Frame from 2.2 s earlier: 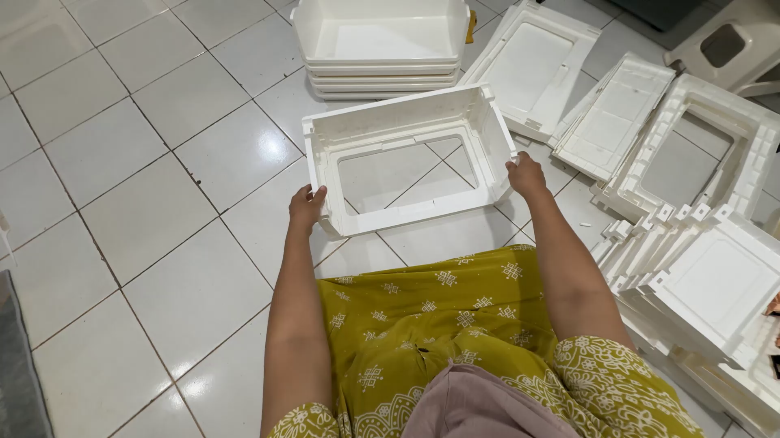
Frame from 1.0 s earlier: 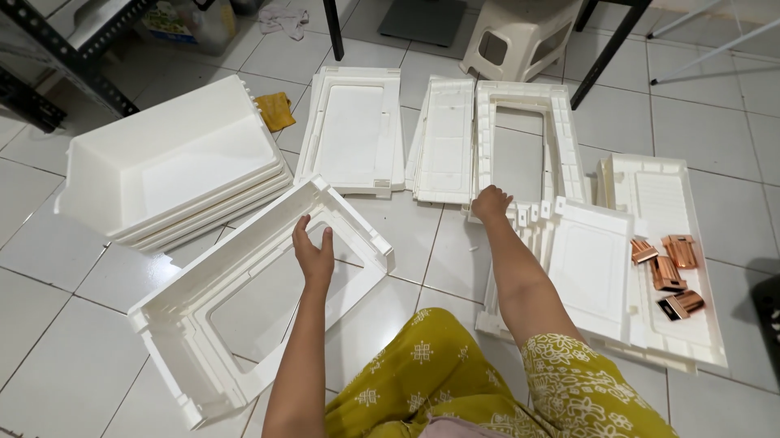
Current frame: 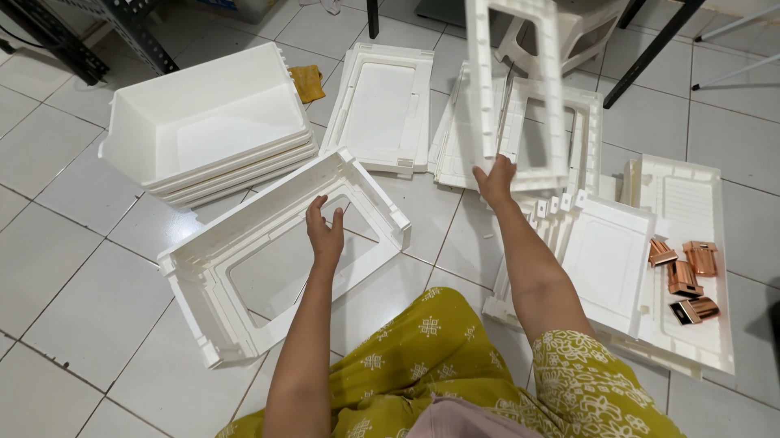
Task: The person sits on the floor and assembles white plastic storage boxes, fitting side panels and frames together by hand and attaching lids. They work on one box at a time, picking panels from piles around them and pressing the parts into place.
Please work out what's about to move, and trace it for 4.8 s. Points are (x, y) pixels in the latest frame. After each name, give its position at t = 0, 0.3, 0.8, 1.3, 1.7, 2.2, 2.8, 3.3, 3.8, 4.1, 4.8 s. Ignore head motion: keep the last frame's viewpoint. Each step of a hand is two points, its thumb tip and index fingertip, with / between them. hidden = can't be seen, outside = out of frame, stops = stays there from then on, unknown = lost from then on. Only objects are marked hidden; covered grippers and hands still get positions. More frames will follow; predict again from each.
white rectangular plastic frame: (517, 83) (482, 72) (429, 114) (358, 170) (325, 194) (194, 211) (75, 273) (152, 235) (235, 168) (235, 195) (249, 202)
left hand: (339, 210)/(324, 196) (336, 214)/(322, 200) (334, 217)/(322, 206) (286, 234)/(296, 222) (282, 251)/(279, 238) (224, 259)/(220, 252) (150, 320)/(149, 312) (207, 276)/(201, 267) (194, 272)/(205, 254) (140, 311)/(127, 302) (160, 310)/(142, 295)
right hand: (474, 168)/(497, 153) (482, 154)/(486, 135) (557, 155)/(514, 153) (492, 176)/(459, 186) (470, 176)/(439, 187) (393, 179)/(385, 190) (345, 212)/(347, 214) (327, 186)/(340, 175) (365, 164)/(373, 157) (379, 165)/(384, 145) (387, 170)/(390, 151)

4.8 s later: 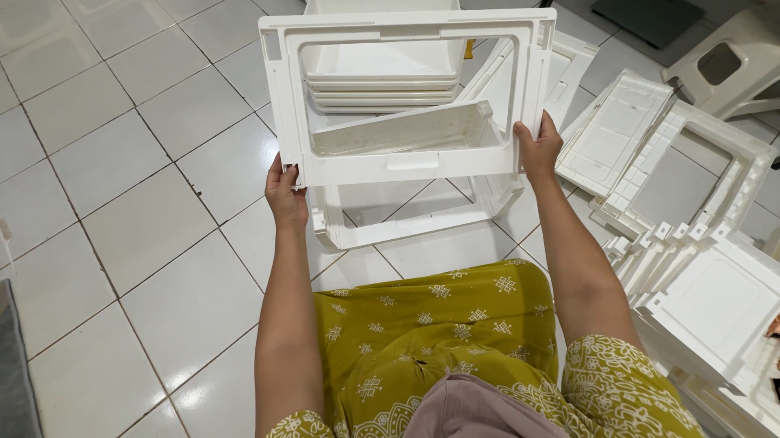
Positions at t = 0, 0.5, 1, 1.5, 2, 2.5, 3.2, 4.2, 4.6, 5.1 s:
white rectangular plastic frame: (408, 97) (407, 143) (407, 162) (406, 163) (408, 165) (406, 167) (409, 171) (399, 171) stops
left hand: (292, 167)/(282, 152) (326, 185)/(316, 185) (328, 197)/(320, 202) (327, 200)/(316, 206) (326, 202)/(313, 207) (324, 203)/(311, 206) (409, 194)/(392, 168) (503, 205)/(511, 179) stops
right hand: (518, 125)/(529, 109) (508, 147)/(513, 147) (502, 158)/(507, 155) (496, 157)/(505, 154) (524, 176)/(522, 177) (513, 186)/(519, 184) (509, 202)/(520, 195) (506, 205)/(513, 202) stops

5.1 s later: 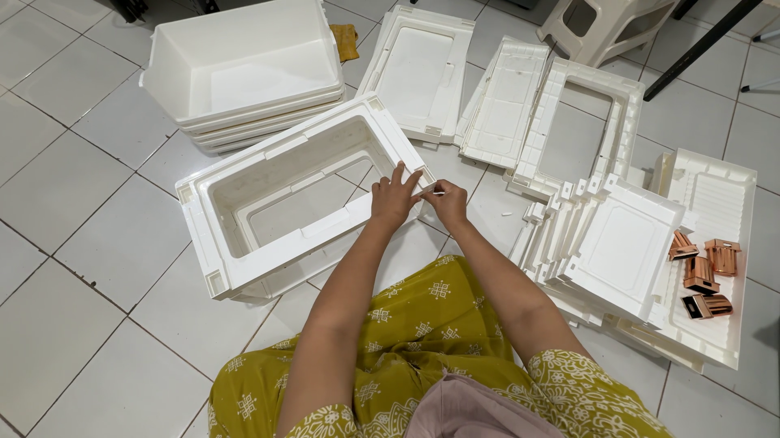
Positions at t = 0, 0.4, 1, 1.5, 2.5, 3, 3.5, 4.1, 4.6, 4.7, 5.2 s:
left hand: (418, 200)/(420, 173) (420, 199)/(421, 174) (417, 201)/(423, 175) (417, 202)/(422, 173) (416, 202)/(422, 173) (413, 204)/(421, 174) (384, 156)/(373, 135) (356, 127)/(336, 118) (354, 127)/(335, 118) (354, 125)/(335, 117) (330, 141)/(306, 137)
right hand: (422, 193)/(429, 189) (422, 194)/(429, 191) (423, 192)/(433, 181) (425, 194)/(427, 173) (424, 193)/(435, 181) (423, 197)/(435, 180) (420, 128)/(425, 128) (374, 91)/(377, 106) (372, 88)/(379, 101) (373, 89)/(379, 100) (372, 90)/(373, 102)

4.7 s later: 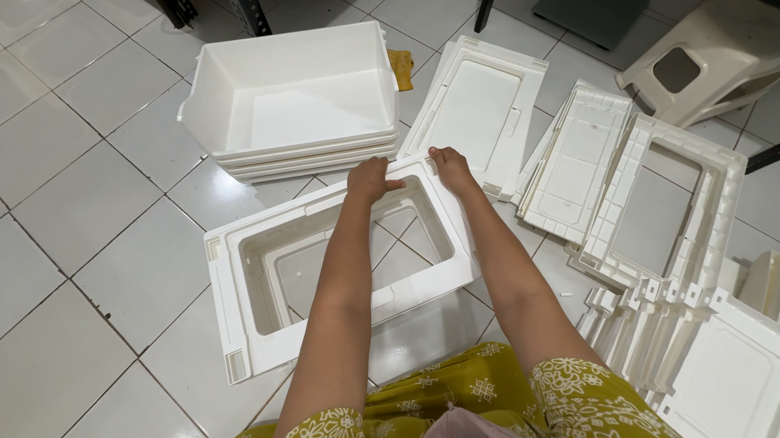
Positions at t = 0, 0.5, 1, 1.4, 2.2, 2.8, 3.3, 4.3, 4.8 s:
white rectangular plastic frame: (344, 260) (349, 259) (351, 259) (362, 252) (383, 241) (368, 238) (364, 247) (371, 244) (365, 249)
left hand: (405, 187)/(384, 173) (377, 204)/(350, 194) (374, 202)/(352, 181) (203, 214)/(203, 208) (231, 249)/(245, 248) (249, 341)/(254, 324) (280, 357)/(257, 334) (281, 374)/(229, 336) (265, 333)/(253, 307)
right hand: (432, 148)/(435, 157) (431, 153)/(429, 161) (432, 155)/(432, 164) (394, 162)/(402, 148) (241, 242)/(257, 217) (264, 345)/(289, 308) (262, 351)/(291, 324) (269, 351)/(295, 313) (270, 329)/(288, 325)

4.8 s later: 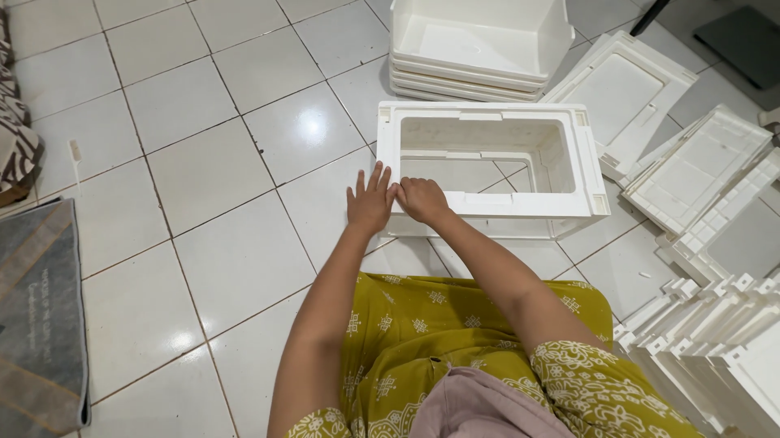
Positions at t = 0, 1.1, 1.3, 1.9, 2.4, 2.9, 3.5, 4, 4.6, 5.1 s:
white plastic box body with side panels: (484, 172) (470, 174) (468, 175) (461, 164) (422, 164) (383, 161) (370, 154) (365, 154) (399, 161) (414, 163)
white rectangular plastic frame: (489, 158) (469, 178) (466, 181) (459, 159) (417, 149) (372, 141) (362, 136) (357, 138) (396, 148) (412, 151)
left hand: (395, 188)/(388, 171) (413, 113)/(393, 115) (414, 114)/(391, 119) (400, 137)/(380, 118) (423, 198)/(386, 171) (371, 235)/(369, 202) (340, 228)/(348, 198) (345, 230)/(349, 201) (333, 217)/(350, 193) (380, 199)/(371, 184)
right hand: (397, 189)/(407, 195) (521, 119)/(539, 126) (519, 122)/(541, 130) (531, 141)/(556, 163) (476, 184)/(480, 203) (406, 199)/(406, 203) (418, 185)/(414, 155) (414, 191)/(402, 171) (454, 191)/(464, 177) (500, 151)/(523, 120)

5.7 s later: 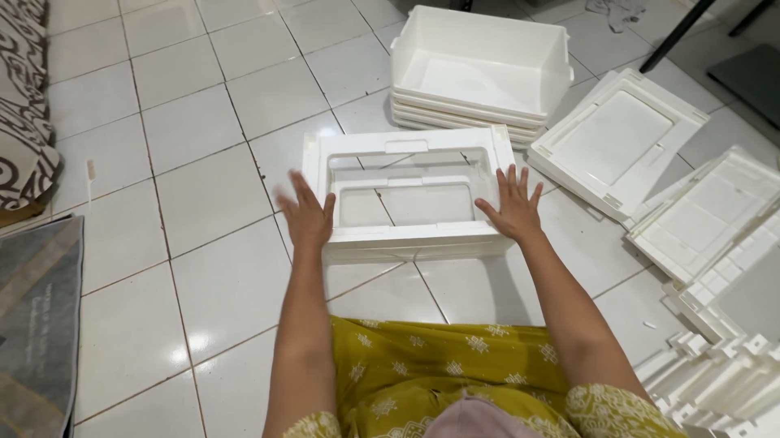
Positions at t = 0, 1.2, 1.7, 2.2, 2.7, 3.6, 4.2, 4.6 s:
white plastic box body with side panels: (414, 200) (414, 200) (415, 193) (421, 211) (418, 219) (417, 189) (456, 209) (482, 209)
white rectangular plastic frame: (412, 189) (407, 200) (416, 191) (421, 205) (408, 167) (426, 174) (457, 190) (485, 195)
left hand: (329, 192)/(305, 169) (314, 120)/(291, 104) (316, 129)/(302, 124) (326, 157)/(311, 156) (417, 191)/(405, 174) (395, 192)/(388, 197) (464, 237)/(466, 241) (355, 213)/(364, 215)
right hand: (476, 204)/(500, 173) (465, 138)/(485, 119) (484, 123)/(499, 117) (499, 126)/(516, 143) (533, 122)/(551, 123) (507, 227)/(531, 219) (551, 222)/(584, 213) (488, 161)/(529, 136)

